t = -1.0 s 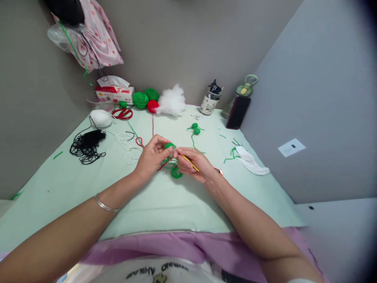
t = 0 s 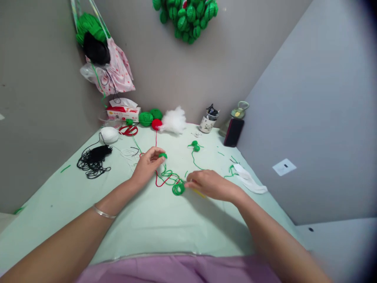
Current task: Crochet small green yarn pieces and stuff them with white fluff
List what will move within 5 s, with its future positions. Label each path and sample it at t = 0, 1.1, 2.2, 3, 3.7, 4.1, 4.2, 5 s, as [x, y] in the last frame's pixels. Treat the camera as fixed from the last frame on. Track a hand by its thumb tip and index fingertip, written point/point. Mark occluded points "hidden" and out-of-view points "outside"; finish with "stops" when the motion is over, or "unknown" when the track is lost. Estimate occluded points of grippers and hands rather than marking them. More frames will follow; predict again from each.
small green crocheted piece: [163, 157] [172, 169] [172, 169] [180, 164] [177, 167] [173, 158] [172, 156] [178, 159]
small tuft of white stuffing: hidden [169, 122] [159, 128] [167, 168] [167, 167] [165, 161] [164, 159] [170, 162]
left hand: [166, 158]/[165, 155] [172, 125]/[171, 119] [162, 118]/[161, 129] [182, 161]/[178, 168] [182, 172]/[180, 169] [177, 160]/[174, 156] [175, 158]/[172, 154] unknown
right hand: [184, 184]/[193, 189] [172, 126]/[171, 120] [172, 126]/[170, 119] [182, 166]/[178, 163] [181, 170]/[176, 166] [174, 164]/[172, 167] [171, 169]/[170, 173] [179, 159]/[183, 171]

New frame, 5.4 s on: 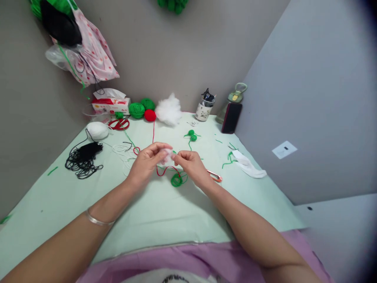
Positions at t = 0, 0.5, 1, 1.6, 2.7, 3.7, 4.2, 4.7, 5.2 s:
small green crocheted piece: [174, 154] [172, 151] [168, 154] [169, 154] [165, 156] [168, 156] [169, 156] [167, 157] [166, 160]
small tuft of white stuffing: [167, 156] [171, 160] [167, 164] [166, 169] [163, 165] [163, 162] [165, 168] [164, 170] [165, 173]
left hand: [171, 151]/[168, 150] [173, 155]/[168, 155] [172, 157]/[161, 156] [172, 156]/[163, 154] [170, 158]/[161, 155] [172, 159]/[166, 154] [172, 157]/[168, 155] [169, 159]/[162, 156] [170, 162]/[161, 159]
right hand: [170, 155]/[179, 166] [174, 158]/[181, 166] [170, 159]/[177, 170] [171, 160]/[179, 168] [166, 158]/[172, 170] [169, 159]/[176, 170] [168, 159]/[179, 169] [167, 163]/[175, 169] [171, 168]/[173, 172]

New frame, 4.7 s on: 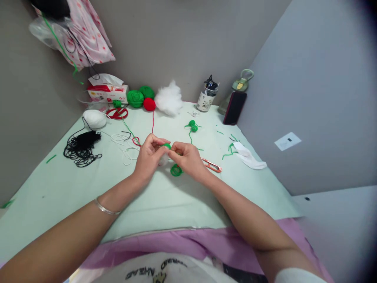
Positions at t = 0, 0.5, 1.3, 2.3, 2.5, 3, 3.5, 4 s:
small green crocheted piece: [167, 146] [166, 149] [167, 150] [167, 156] [168, 154] [165, 151] [168, 146] [168, 148]
small tuft of white stuffing: [164, 159] [165, 162] [168, 160] [166, 149] [169, 148] [167, 150] hidden hidden

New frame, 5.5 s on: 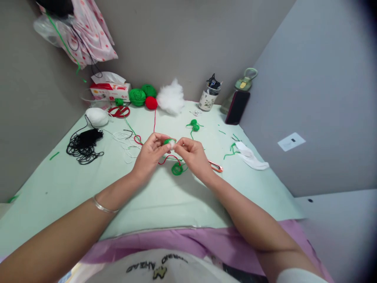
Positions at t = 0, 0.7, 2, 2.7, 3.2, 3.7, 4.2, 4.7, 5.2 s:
small green crocheted piece: [168, 142] [168, 143] [165, 138] [166, 141] [166, 142] [167, 142] [167, 144] [156, 134] [163, 139]
yellow-handled crochet hook: hidden hidden hidden [189, 160] [189, 162] [189, 162] [180, 163] [186, 187] [188, 163]
left hand: [174, 144]/[168, 141] [177, 143]/[171, 141] [170, 140]/[167, 134] [172, 144]/[169, 137] [171, 145]/[169, 137] [172, 143]/[171, 139] [170, 143]/[170, 140] [162, 135]/[157, 131] [169, 140]/[164, 136]
right hand: [171, 146]/[177, 154] [172, 144]/[176, 153] [196, 161]/[192, 163] [179, 147]/[172, 156] [177, 151]/[174, 160] [175, 147]/[173, 157] [170, 154]/[171, 162] [165, 177]/[161, 190] [173, 148]/[170, 158]

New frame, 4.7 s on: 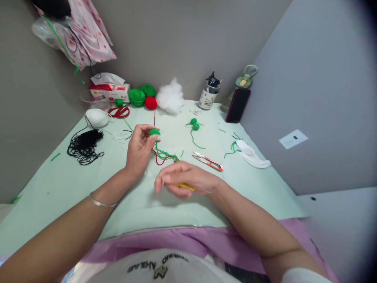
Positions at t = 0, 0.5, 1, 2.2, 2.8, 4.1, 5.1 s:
small green crocheted piece: [154, 134] [161, 138] [165, 142] [158, 135] [170, 145] [169, 150] [168, 150]
yellow-handled crochet hook: [184, 186] [186, 163] [183, 167] [187, 157] [187, 151] [182, 159] [183, 158]
left hand: [160, 134]/[155, 131] [167, 139]/[162, 135] [169, 142]/[163, 141] [160, 134]/[157, 132] [175, 147]/[166, 143] [174, 153]/[164, 147] [174, 151]/[165, 147]
right hand: [163, 176]/[159, 190] [172, 147]/[168, 158] [172, 148]/[170, 158] [173, 146]/[172, 148] [171, 146]/[181, 156] [172, 156]/[174, 162] [171, 155]/[174, 161]

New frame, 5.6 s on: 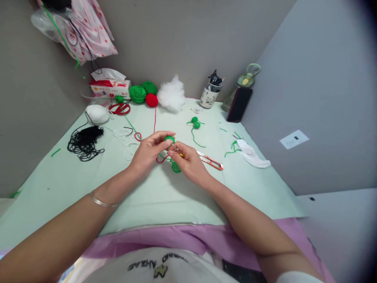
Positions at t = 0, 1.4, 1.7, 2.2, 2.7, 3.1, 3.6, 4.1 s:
small green crocheted piece: [169, 140] [167, 141] [169, 141] [170, 141] [162, 134] [166, 139] [168, 141] [168, 143]
yellow-handled crochet hook: [182, 155] [190, 159] [189, 159] [179, 160] [188, 173] [188, 162] [192, 160] [179, 161]
left hand: [174, 141]/[172, 135] [172, 145]/[174, 136] [172, 143]/[175, 137] [172, 144]/[174, 136] [168, 135]/[166, 130] [172, 140]/[167, 134] [174, 143]/[169, 137] [170, 146]/[170, 142]
right hand: [168, 151]/[173, 157] [176, 147]/[172, 153] [176, 147]/[172, 152] [171, 153]/[169, 159] [168, 162]/[163, 170] [174, 148]/[171, 154] [176, 146]/[173, 153] [171, 152]/[171, 161]

